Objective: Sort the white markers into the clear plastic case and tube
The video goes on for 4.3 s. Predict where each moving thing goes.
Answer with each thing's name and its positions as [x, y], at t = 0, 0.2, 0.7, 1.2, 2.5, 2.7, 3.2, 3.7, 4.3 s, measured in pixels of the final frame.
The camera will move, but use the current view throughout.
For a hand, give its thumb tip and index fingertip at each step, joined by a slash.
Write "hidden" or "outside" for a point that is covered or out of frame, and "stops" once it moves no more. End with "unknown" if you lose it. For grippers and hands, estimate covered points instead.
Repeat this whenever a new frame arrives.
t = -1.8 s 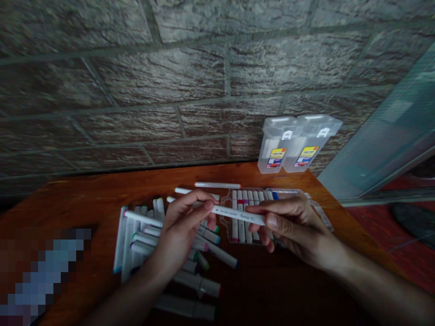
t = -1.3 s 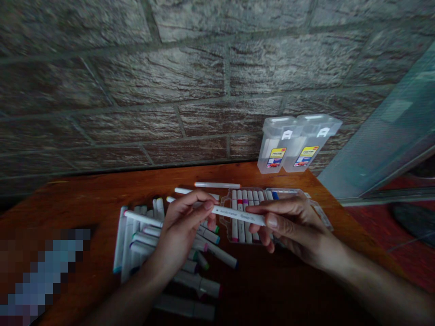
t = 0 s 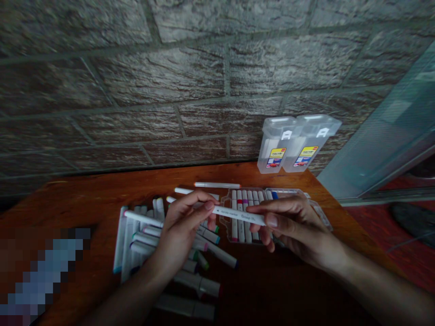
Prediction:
white marker with black band: [237, 215] [237, 215] [237, 215] [237, 215] [235, 210] [231, 208] [223, 210] [222, 212] [223, 214]
left hand: [215, 202]/[219, 207] [215, 203]/[219, 207] [215, 203]/[219, 207] [216, 202]/[220, 206] [209, 192]/[208, 187] [211, 190]/[210, 189] [208, 189]/[213, 189] [211, 191]/[216, 194] [214, 193]/[219, 193]
right hand: [265, 220]/[250, 209] [264, 221]/[249, 209] [265, 221]/[250, 212] [265, 221]/[249, 210] [264, 221]/[253, 210] [261, 224]/[249, 209] [246, 237]/[236, 226] [244, 242]/[230, 236] [244, 237]/[236, 237]

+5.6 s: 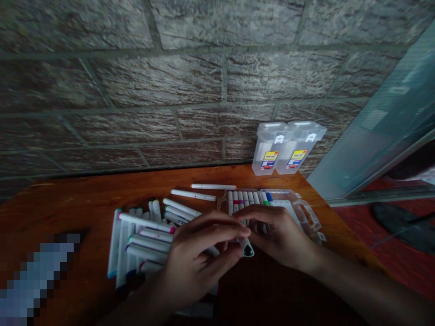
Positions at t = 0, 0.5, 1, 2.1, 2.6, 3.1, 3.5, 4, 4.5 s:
white marker with black band: [245, 243] [246, 245] [230, 218] [247, 250] [248, 250] [254, 206] [269, 226] [289, 211] [282, 210]
left hand: [240, 243]/[254, 235] [240, 246]/[253, 239] [224, 221]/[227, 210] [231, 229]/[243, 232] [232, 230]/[243, 230] [229, 217]/[233, 209] [255, 208]/[253, 196] [289, 248]/[297, 234] [285, 243]/[290, 236]
right hand: [243, 230]/[234, 225] [243, 229]/[235, 224] [243, 225]/[237, 221] [250, 270]/[241, 245] [251, 269]/[244, 247] [265, 205]/[268, 202] [262, 230]/[255, 218] [285, 197]/[278, 181] [278, 205]/[271, 195]

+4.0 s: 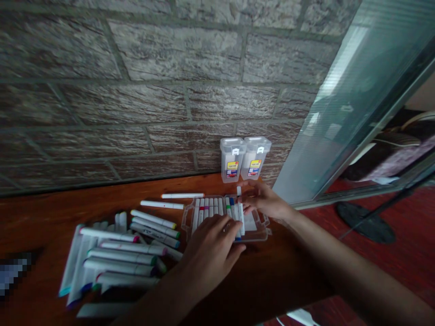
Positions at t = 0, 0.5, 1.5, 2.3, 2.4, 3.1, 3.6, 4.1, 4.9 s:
white marker with pink ends: [109, 235] [109, 235] [109, 235] [109, 235] [109, 235] [109, 235] [109, 235] [109, 235] [109, 217]
left hand: [239, 244]/[245, 230] [241, 240]/[245, 234] [245, 240]/[245, 239] [157, 284]/[162, 281] [144, 312]/[148, 302] [116, 287]/[133, 271] [84, 295]/[102, 278] [98, 269]/[111, 258] [114, 255]/[122, 238]
right hand: [238, 200]/[237, 187] [237, 208]/[233, 200] [236, 211]/[236, 205] [157, 219]/[160, 229] [155, 234]/[159, 243] [172, 240]/[176, 251] [175, 244]/[181, 252] [170, 257]/[158, 256] [165, 267]/[163, 256]

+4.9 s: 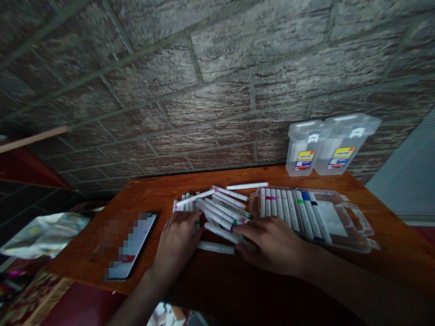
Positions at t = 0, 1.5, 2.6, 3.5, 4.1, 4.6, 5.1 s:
white marker with green band: [197, 223] [226, 191] [264, 194] [265, 199] stops
left hand: [200, 227]/[203, 215] [221, 205]/[217, 181] [244, 201]/[248, 189] [241, 200]/[246, 200] [245, 213]/[250, 202] [243, 208]/[247, 200] [247, 213]/[249, 201]
right hand: [242, 248]/[237, 238] [229, 253]/[226, 243] [280, 187]/[281, 194] [280, 192]/[281, 195] [280, 191]/[281, 196] stops

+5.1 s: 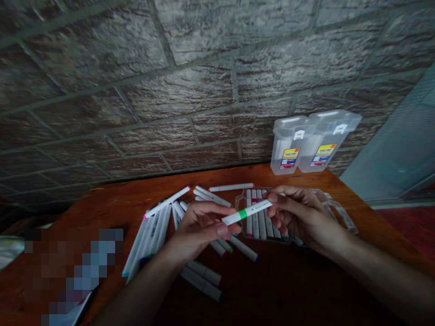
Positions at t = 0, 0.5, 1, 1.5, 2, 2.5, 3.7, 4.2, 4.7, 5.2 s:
white marker with green band: [252, 210] [253, 209] [254, 207] [255, 205] [255, 203] [254, 205] [250, 209] [255, 223] [256, 229] [253, 227]
left hand: [231, 229]/[233, 211] [229, 227]/[234, 209] [226, 212]/[231, 208] [230, 219]/[234, 206] [231, 214]/[233, 202] [231, 209]/[232, 204] [236, 214]/[235, 209] [247, 228]/[249, 222] [244, 234]/[254, 231] [247, 229]/[251, 226]
right hand: [270, 198]/[271, 204] [270, 197]/[273, 203] [269, 196]/[270, 203] [270, 195]/[272, 203] [269, 195]/[269, 201] [266, 201]/[268, 202] [261, 209]/[261, 211] [251, 229]/[253, 225] [247, 235]/[253, 235] [249, 235]/[252, 232]

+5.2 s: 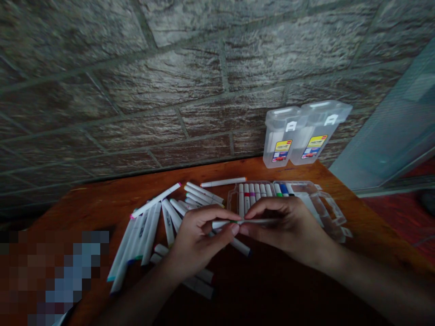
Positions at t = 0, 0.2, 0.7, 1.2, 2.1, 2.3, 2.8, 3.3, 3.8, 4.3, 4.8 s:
white marker with green band: [245, 222] [244, 222] [229, 208] [225, 205] [229, 199] [233, 193] [235, 192] [237, 195] [248, 216] [247, 212] [243, 209]
left hand: [239, 225]/[243, 222] [237, 224]/[239, 221] [218, 202]/[220, 204] [213, 198]/[213, 202] [211, 196]/[217, 195] [205, 195]/[218, 189] [204, 198]/[219, 186] [214, 199]/[221, 189] [237, 222]/[240, 217] [231, 215]/[235, 213] [229, 209]/[227, 209]
right hand: [241, 231]/[244, 227] [242, 229]/[244, 224] [249, 213]/[250, 212] [258, 212]/[249, 201] [259, 197]/[251, 191] [263, 186]/[257, 188] [264, 184]/[261, 186] [260, 189]/[260, 193] [243, 223]/[247, 221] [245, 217]/[248, 219] [246, 214]/[245, 210]

